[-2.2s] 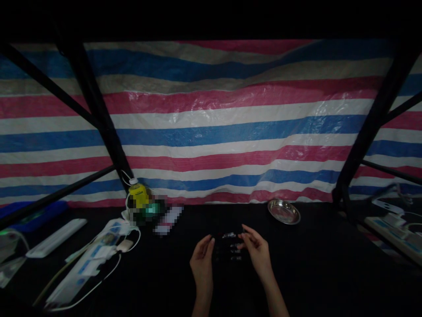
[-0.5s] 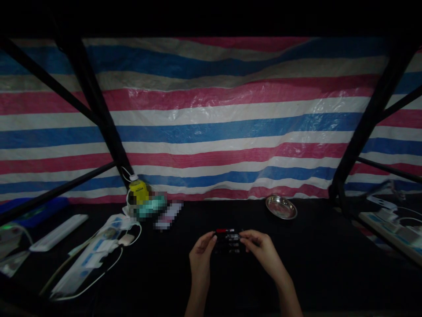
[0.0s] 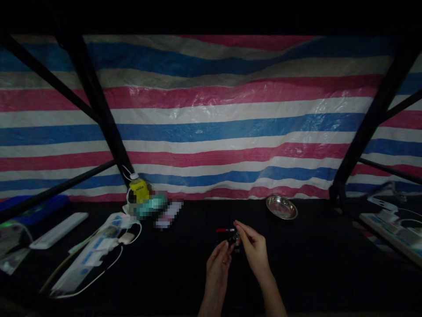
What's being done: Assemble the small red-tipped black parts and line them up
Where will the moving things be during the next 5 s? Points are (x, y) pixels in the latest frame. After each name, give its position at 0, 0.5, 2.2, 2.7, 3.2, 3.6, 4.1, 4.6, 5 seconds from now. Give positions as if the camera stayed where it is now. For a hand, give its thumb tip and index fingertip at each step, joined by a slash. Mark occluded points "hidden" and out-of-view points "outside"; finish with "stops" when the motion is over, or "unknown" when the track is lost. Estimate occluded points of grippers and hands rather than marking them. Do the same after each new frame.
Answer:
small red pen part: hidden hidden (247, 242) (247, 242) (247, 242) (247, 242) (250, 237) (250, 232) (248, 228)
left hand: (229, 245)/(226, 243) (221, 243)/(220, 239) (216, 235)/(218, 231) (215, 236)/(217, 233) (218, 237)/(220, 231) (225, 241)/(231, 234) (241, 229)/(249, 232) (246, 231)/(252, 233) (246, 228)/(252, 219)

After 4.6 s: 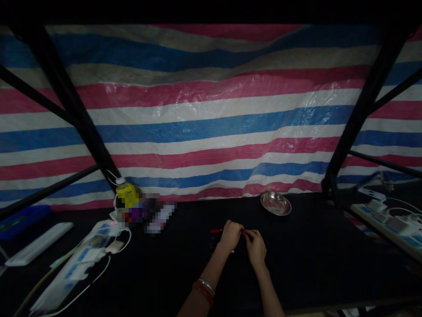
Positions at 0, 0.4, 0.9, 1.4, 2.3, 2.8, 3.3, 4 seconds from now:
left hand: (240, 230)/(246, 232) (240, 228)/(246, 218) (212, 232)/(214, 228) (210, 234)/(212, 231) (215, 240)/(216, 237) (209, 227)/(210, 233) (210, 225)/(212, 230) (209, 226)/(212, 229)
right hand: (246, 233)/(243, 231) (245, 229)/(244, 226) (240, 232)/(239, 228) (240, 227)/(240, 227) (227, 227)/(226, 220) (227, 222)/(227, 223) (231, 228)/(230, 227) (240, 230)/(235, 222)

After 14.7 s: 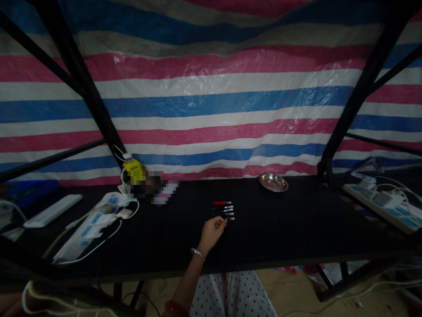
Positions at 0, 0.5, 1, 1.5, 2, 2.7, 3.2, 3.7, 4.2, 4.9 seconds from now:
black pen with silver end: (226, 218) (226, 218) (221, 218) (226, 213) (250, 203) (226, 217) (225, 217) (225, 218) (228, 218) (228, 217)
left hand: (227, 220)/(226, 227) (226, 218)/(224, 227) (212, 210)/(209, 225) (207, 208)/(207, 222) (211, 208)/(212, 221) (225, 216)/(223, 215) (224, 218)/(221, 215) stops

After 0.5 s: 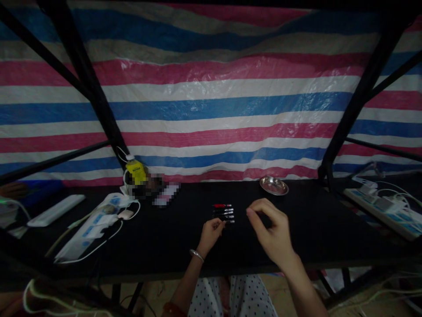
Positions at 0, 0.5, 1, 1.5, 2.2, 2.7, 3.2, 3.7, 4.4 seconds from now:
black pen with silver end: (226, 221) (221, 220) (226, 216) (250, 206) (226, 219) (225, 219) (225, 220) (228, 220) (228, 220)
left hand: (226, 221)/(224, 229) (212, 212)/(209, 227) (207, 210)/(207, 224) (211, 210)/(212, 224) (225, 218)/(224, 218) (225, 220)/(221, 217) stops
right hand: (253, 214)/(251, 223) (226, 224)/(224, 217) (237, 211)/(236, 211) (251, 206)/(249, 210) (227, 224)/(227, 224) (234, 220)/(231, 217) (242, 213)/(240, 211) (242, 204)/(242, 203) (240, 219)/(239, 217)

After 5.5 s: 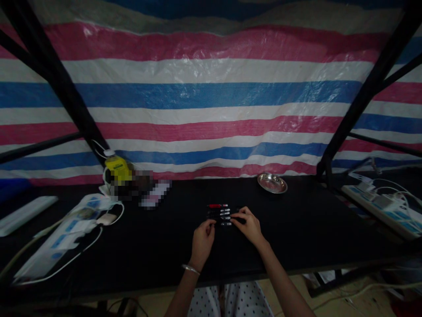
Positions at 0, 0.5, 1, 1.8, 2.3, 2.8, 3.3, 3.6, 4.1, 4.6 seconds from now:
black pen with silver end: (222, 217) (224, 217) (242, 202) (225, 219) (223, 216) (220, 215) (220, 214) (220, 217) stops
left hand: (215, 225)/(218, 223) (214, 223)/(216, 222) (213, 220)/(213, 219) (216, 220)/(216, 218) (211, 219)/(212, 216) (212, 219)/(211, 216) (212, 217)/(210, 215) (213, 218)/(211, 217) stops
right hand: (232, 220)/(230, 215) (233, 217)/(231, 214) (247, 207)/(247, 204) (235, 219)/(233, 217) (239, 215)/(237, 212) (245, 210)/(244, 208) (251, 210)/(249, 209) (253, 210)/(251, 208) (245, 212)/(243, 210) (233, 216)/(229, 212)

